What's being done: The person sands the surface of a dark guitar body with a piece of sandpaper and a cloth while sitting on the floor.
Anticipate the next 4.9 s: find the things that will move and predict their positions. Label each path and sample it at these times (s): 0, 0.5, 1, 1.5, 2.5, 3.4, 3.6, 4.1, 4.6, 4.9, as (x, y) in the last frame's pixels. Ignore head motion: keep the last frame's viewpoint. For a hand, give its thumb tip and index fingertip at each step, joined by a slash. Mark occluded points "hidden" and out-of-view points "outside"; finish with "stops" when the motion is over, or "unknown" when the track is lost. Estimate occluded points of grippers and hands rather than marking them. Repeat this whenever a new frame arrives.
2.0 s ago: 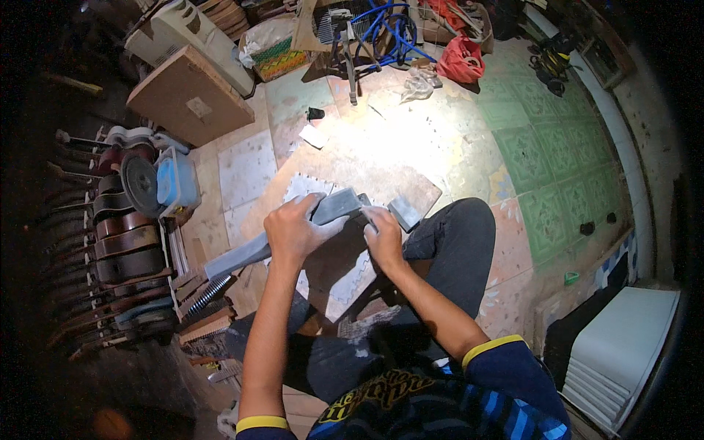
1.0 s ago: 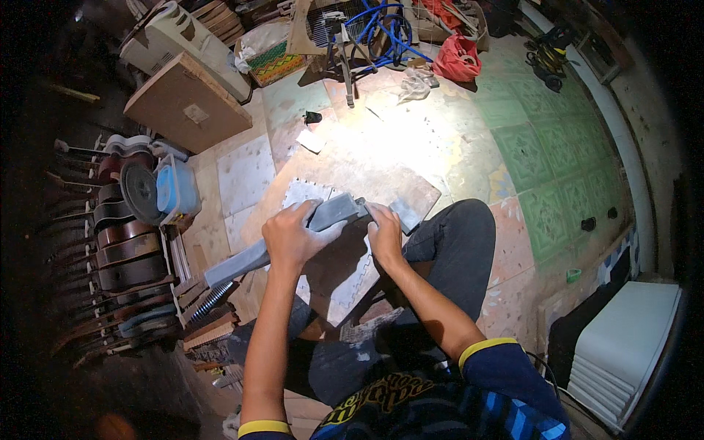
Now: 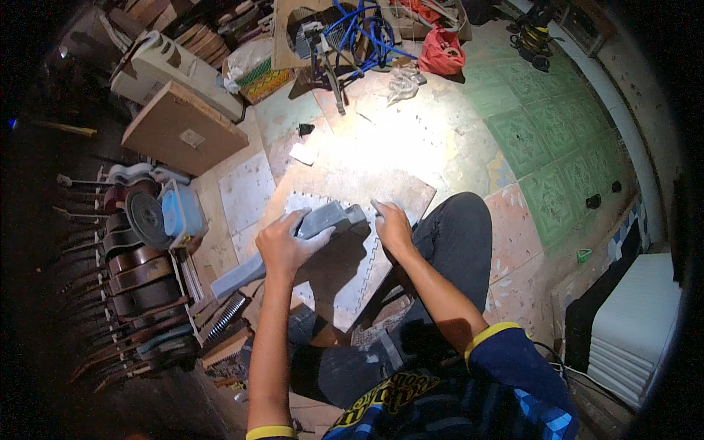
dark guitar body: (295, 244) (292, 245) (292, 244) (291, 245) (289, 245) (285, 243) (283, 240) (288, 227) (288, 226) (285, 234)
small piece of sandpaper: (377, 209) (369, 222) (351, 234) (336, 211) (353, 231) (354, 217) (364, 215) (377, 215) (373, 212) (370, 205)
left hand: (323, 232)/(302, 215) (321, 227)/(300, 212) (320, 227)/(299, 212) (326, 231)/(306, 212) (327, 230)/(307, 213) (323, 225)/(303, 208) (320, 218)/(300, 201) (314, 204)/(293, 190) (313, 199)/(291, 187) (316, 210)/(295, 196)
right hand: (375, 226)/(368, 200) (370, 247)/(365, 208) (359, 255)/(355, 213) (354, 228)/(334, 206) (358, 241)/(350, 217) (362, 236)/(357, 210) (363, 232)/(364, 206) (359, 234)/(363, 205) (365, 230)/(367, 203) (366, 222)/(360, 203)

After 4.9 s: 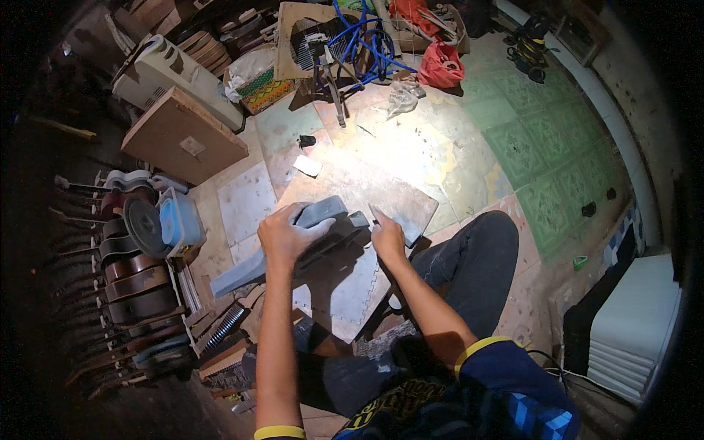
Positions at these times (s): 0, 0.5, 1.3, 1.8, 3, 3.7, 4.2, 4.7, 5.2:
dark guitar body: (293, 245) (295, 248) (321, 261) (301, 290) (267, 298) (261, 282) (294, 244) (317, 248) (307, 242)
small piece of sandpaper: (375, 218) (377, 228) (353, 245) (323, 266) (323, 266) (349, 237) (395, 244) (393, 234) (382, 227)
left hand: (324, 222)/(303, 208) (328, 229)/(308, 212) (278, 284)/(258, 248) (293, 296)/(242, 273) (254, 322)/(245, 287) (266, 311)/(233, 285) (285, 263)/(269, 214) (330, 241)/(339, 214) (337, 230)/(307, 212)
right hand: (371, 234)/(364, 216) (374, 239)/(366, 222) (381, 269)/(376, 220) (363, 293)/(346, 255) (303, 346)/(297, 295) (358, 256)/(354, 243) (392, 247)/(389, 243) (391, 237)/(395, 236) (376, 224)/(384, 223)

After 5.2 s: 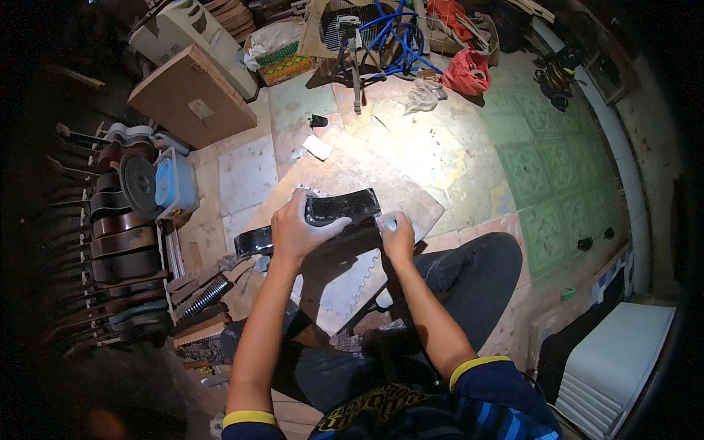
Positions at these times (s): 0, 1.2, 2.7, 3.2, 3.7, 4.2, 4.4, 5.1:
small piece of sandpaper: (386, 222) (394, 208) (390, 223) (391, 226) (390, 216) (392, 208) (391, 217) (388, 218)

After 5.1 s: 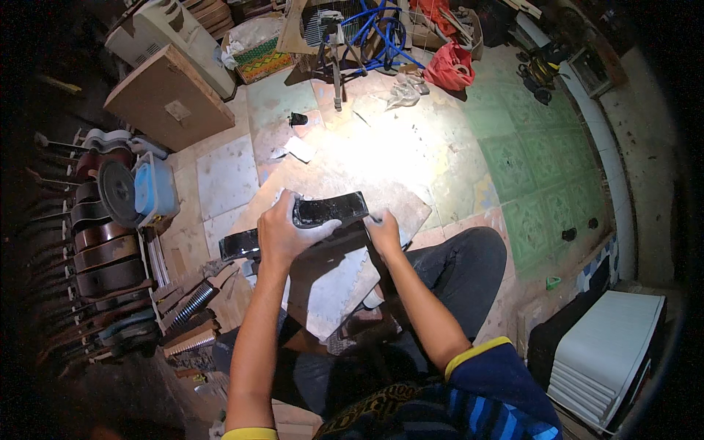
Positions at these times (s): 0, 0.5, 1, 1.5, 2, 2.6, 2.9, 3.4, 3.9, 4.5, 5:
dark guitar body: (297, 231) (298, 230) (298, 230) (296, 232) (296, 232) (295, 232) (300, 231) (297, 229) (297, 227) (304, 250) (304, 255)
small piece of sandpaper: (374, 219) (375, 210) (377, 216) (375, 228) (374, 225) (373, 225) (377, 209) (366, 220) (365, 216) (392, 244) (375, 231)
left hand: (335, 220)/(299, 205) (332, 220)/(300, 204) (333, 221)/(301, 203) (332, 222)/(299, 205) (335, 221)/(299, 207) (333, 221)/(299, 207) (338, 220)/(305, 203) (334, 217)/(298, 201) (333, 210)/(297, 195) (345, 241)/(309, 227) (346, 243)/(311, 231)
right hand: (362, 215)/(370, 218) (362, 212)/(371, 217) (365, 215)/(372, 217) (366, 218)/(374, 222) (367, 218)/(374, 221) (364, 217)/(373, 220) (367, 204)/(377, 209) (365, 257)/(371, 225) (366, 255)/(369, 214) (384, 247)/(386, 243) (376, 249)/(371, 228)

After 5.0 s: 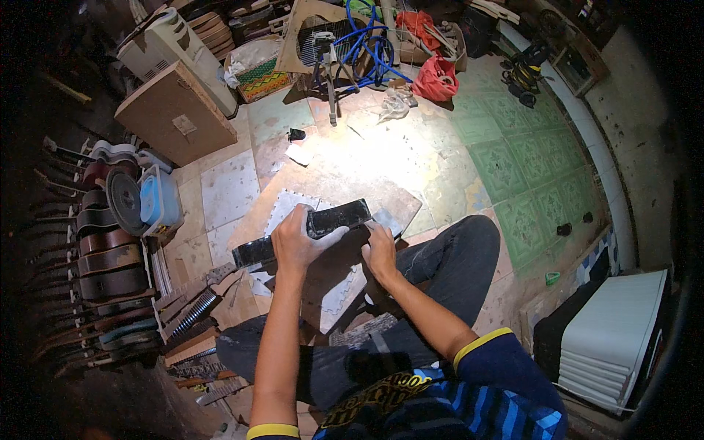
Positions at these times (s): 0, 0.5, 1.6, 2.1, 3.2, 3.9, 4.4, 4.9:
dark guitar body: (305, 239) (303, 233) (301, 225) stops
left hand: (342, 226)/(311, 217) (340, 221)/(309, 211) (339, 213)/(307, 203) (338, 214)/(305, 204) (336, 212)/(304, 204) (339, 214)/(306, 205) (334, 209)/(300, 196) (333, 209)/(300, 198)
right hand: (371, 243)/(366, 223) (372, 242)/(365, 222) (373, 235)/(365, 219) (372, 240)/(365, 226) (370, 239)/(363, 222) (371, 225)/(364, 209) (370, 251)/(364, 218) (365, 246)/(358, 211)

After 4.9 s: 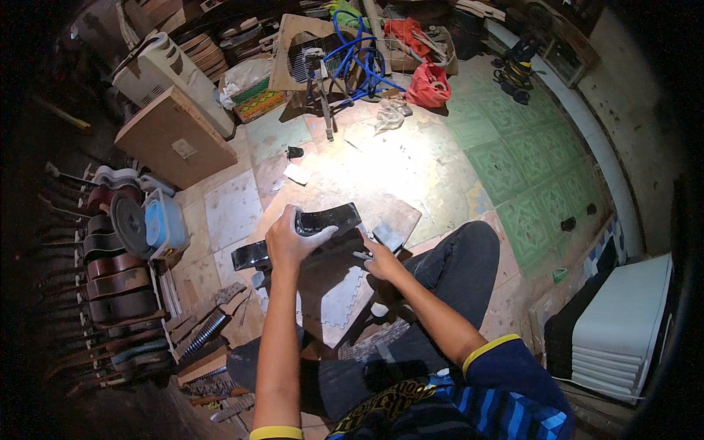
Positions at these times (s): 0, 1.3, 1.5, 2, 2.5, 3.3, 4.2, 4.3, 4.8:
small piece of sandpaper: (363, 240) (351, 228) (350, 216) (352, 214) (348, 218) (359, 204) (346, 223) (363, 226) (360, 226)
left hand: (332, 227)/(300, 218) (325, 211)/(291, 215) (314, 205)/(281, 208) (305, 202)/(275, 204) (301, 201)/(273, 205) (309, 203)/(275, 204) (312, 208)/(278, 210) (315, 205)/(281, 208) (308, 205)/(273, 206)
right hand: (368, 259)/(359, 226) (356, 243)/(345, 229) (353, 242)/(341, 221) (354, 237)/(348, 210) (352, 238)/(345, 213) (360, 223)/(353, 203) (356, 236)/(346, 226) (372, 226)/(366, 218) (369, 231)/(361, 215)

